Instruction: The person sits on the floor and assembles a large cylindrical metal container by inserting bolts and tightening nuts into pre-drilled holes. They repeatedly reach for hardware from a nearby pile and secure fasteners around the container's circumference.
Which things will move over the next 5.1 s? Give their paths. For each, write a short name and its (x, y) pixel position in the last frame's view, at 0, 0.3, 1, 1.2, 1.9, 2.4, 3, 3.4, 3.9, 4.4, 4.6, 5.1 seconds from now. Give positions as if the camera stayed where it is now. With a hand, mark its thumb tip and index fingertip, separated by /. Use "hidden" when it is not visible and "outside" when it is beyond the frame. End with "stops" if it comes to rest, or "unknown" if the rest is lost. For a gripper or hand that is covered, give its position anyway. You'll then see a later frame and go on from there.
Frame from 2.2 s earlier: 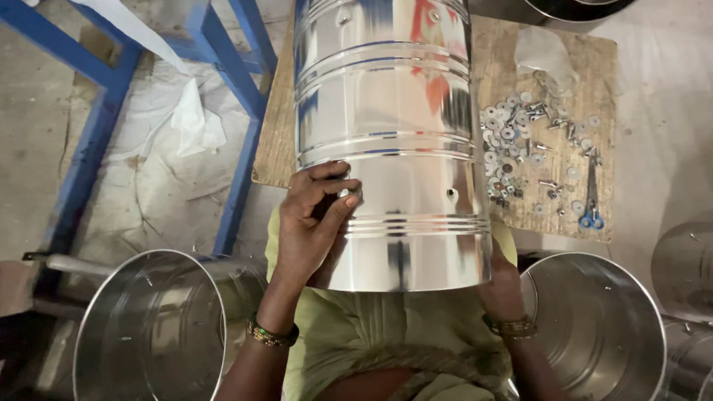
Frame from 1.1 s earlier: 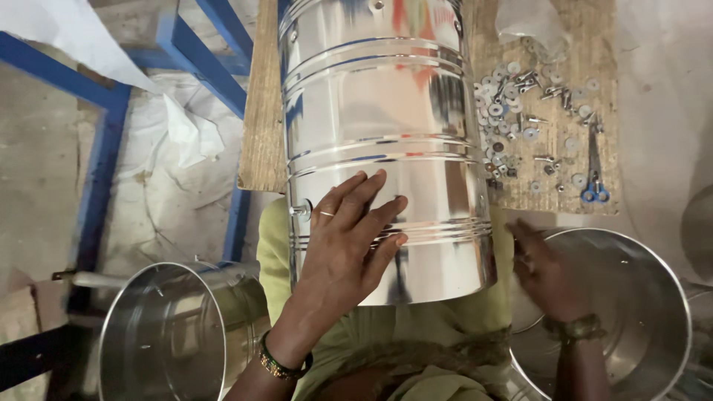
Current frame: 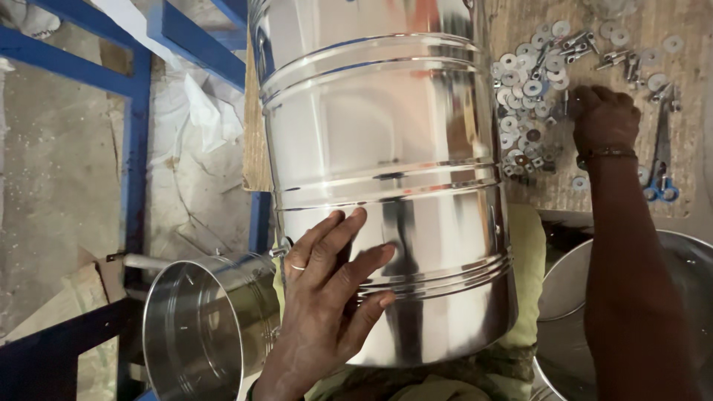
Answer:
large ribbed steel cylinder: (381, 165) (380, 165) (368, 174) (351, 189) (319, 200) (311, 198) (314, 197) (315, 195) (317, 194) (316, 193) (318, 193) (312, 198)
steel bolt: hidden hidden (609, 145) (508, 199) (359, 275) (392, 281) (392, 295) (385, 290) (414, 255) (420, 261) (403, 278) (384, 286)
flat metal washer: hidden hidden (593, 149) (491, 203) (425, 246) (366, 284) (371, 285) (367, 286) (402, 255) (409, 262) (388, 283) (371, 290)
left hand: (394, 298)/(386, 248) (394, 298)/(386, 248) (388, 295)/(375, 244) (384, 305)/(362, 252) (350, 290)/(338, 281) (356, 294)/(346, 289) (352, 295)/(350, 284) (355, 291)/(349, 285) (368, 297)/(372, 267) (370, 298)/(374, 267) (371, 300)/(364, 276) (364, 304)/(358, 288)
right hand: (582, 110)/(578, 99) (572, 115)/(579, 111) (594, 147)/(602, 142) (509, 201)/(501, 186) (387, 287)/(354, 259) (400, 280)/(390, 268) (395, 288)/(389, 283) (391, 284)/(380, 281) (411, 258)/(412, 243) (423, 265)/(430, 252) (407, 278)/(406, 267) (390, 306)/(380, 278)

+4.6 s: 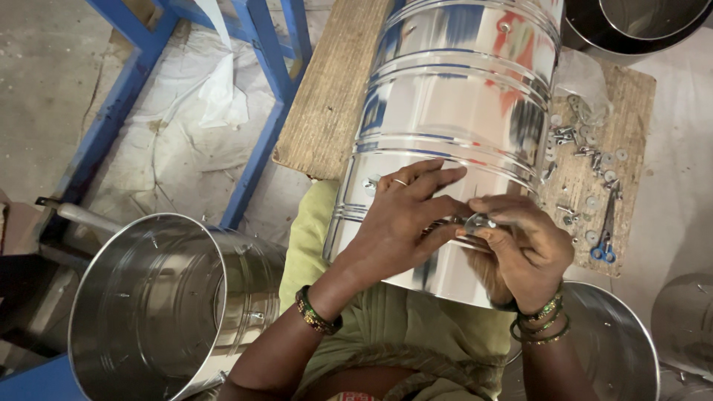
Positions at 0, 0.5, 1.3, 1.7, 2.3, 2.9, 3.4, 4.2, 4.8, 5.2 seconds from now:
steel bolt: (486, 223) (473, 224) (472, 223) (479, 212) (504, 203) (494, 189) (496, 206) (475, 203) (460, 198) (460, 193)
flat metal washer: (476, 223) (463, 224) (462, 224) (469, 213) (492, 204) (483, 190) (485, 207) (465, 202) (455, 198) (455, 194)
left hand: (458, 233)/(462, 211) (456, 234)/(456, 219) (453, 230)/(455, 217) (454, 226)/(463, 203) (459, 257)/(467, 224) (474, 272)/(464, 191) (460, 249)/(459, 198) (457, 247)/(449, 190) (459, 249)/(443, 183) (459, 232)/(428, 161)
right hand: (487, 224)/(495, 213) (468, 243)/(477, 214) (472, 233)/(472, 210) (488, 215)/(485, 202) (509, 208)/(506, 194) (500, 192)/(498, 177) (499, 210)/(499, 196) (483, 209)/(480, 191) (465, 201)/(461, 181) (468, 202)/(461, 179)

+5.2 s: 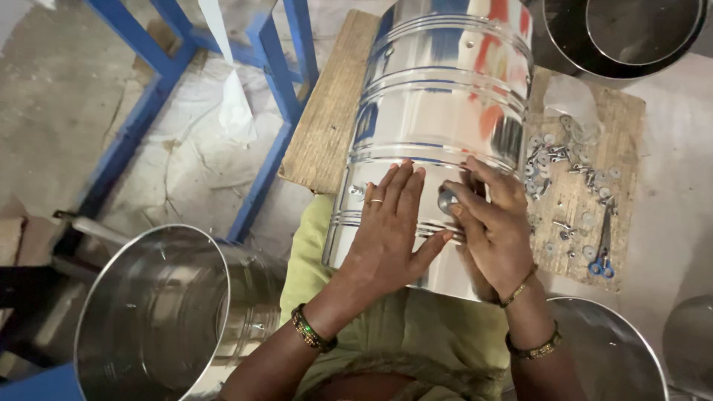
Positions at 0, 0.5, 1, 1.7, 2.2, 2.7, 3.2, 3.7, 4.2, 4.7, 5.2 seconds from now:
large ribbed steel cylinder: (438, 136) (456, 142) (477, 146) (481, 148) (479, 141) (466, 150) (443, 161) (428, 162) (431, 161) (433, 166) (427, 164)
steel bolt: (450, 199) hidden hidden hidden hidden (471, 211) (463, 216) (458, 218) stops
flat metal washer: (446, 200) (473, 205) (470, 207) (465, 210) (469, 209) (468, 213) (455, 219) hidden hidden hidden hidden
left hand: (449, 234)/(418, 170) (492, 215)/(488, 163) (485, 214)/(489, 188) (485, 220)/(490, 194) (488, 219)/(491, 193) (485, 221)/(488, 191) (472, 227)/(471, 201) (465, 224)/(457, 214) stops
right hand: (458, 209)/(450, 187) (490, 218)/(500, 166) (565, 265)/(565, 257) (554, 219)/(559, 201) (562, 211)/(560, 205) (569, 276)/(565, 266) (427, 310)/(420, 309) (464, 239)/(455, 232) (466, 235)/(456, 225) stops

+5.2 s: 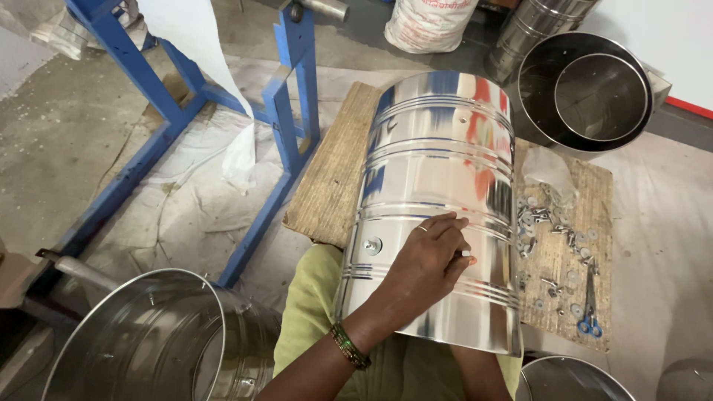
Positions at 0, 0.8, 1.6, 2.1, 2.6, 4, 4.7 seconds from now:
large ribbed steel cylinder: (437, 205) (442, 203) (443, 203) (444, 206) (446, 201) (461, 199) (462, 197)

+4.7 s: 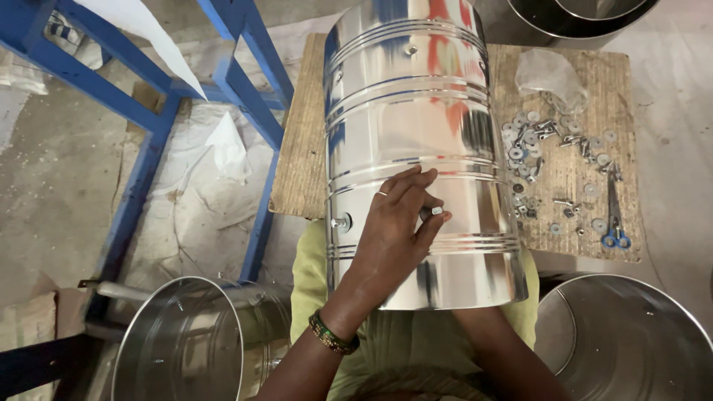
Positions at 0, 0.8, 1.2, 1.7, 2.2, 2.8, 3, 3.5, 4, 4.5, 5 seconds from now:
right hand: (462, 230)/(433, 218) (461, 228)/(433, 213) (465, 226)/(434, 213) (463, 223)/(433, 208) (463, 221)/(433, 206) (456, 226)/(432, 212) (460, 227)/(437, 210) stops

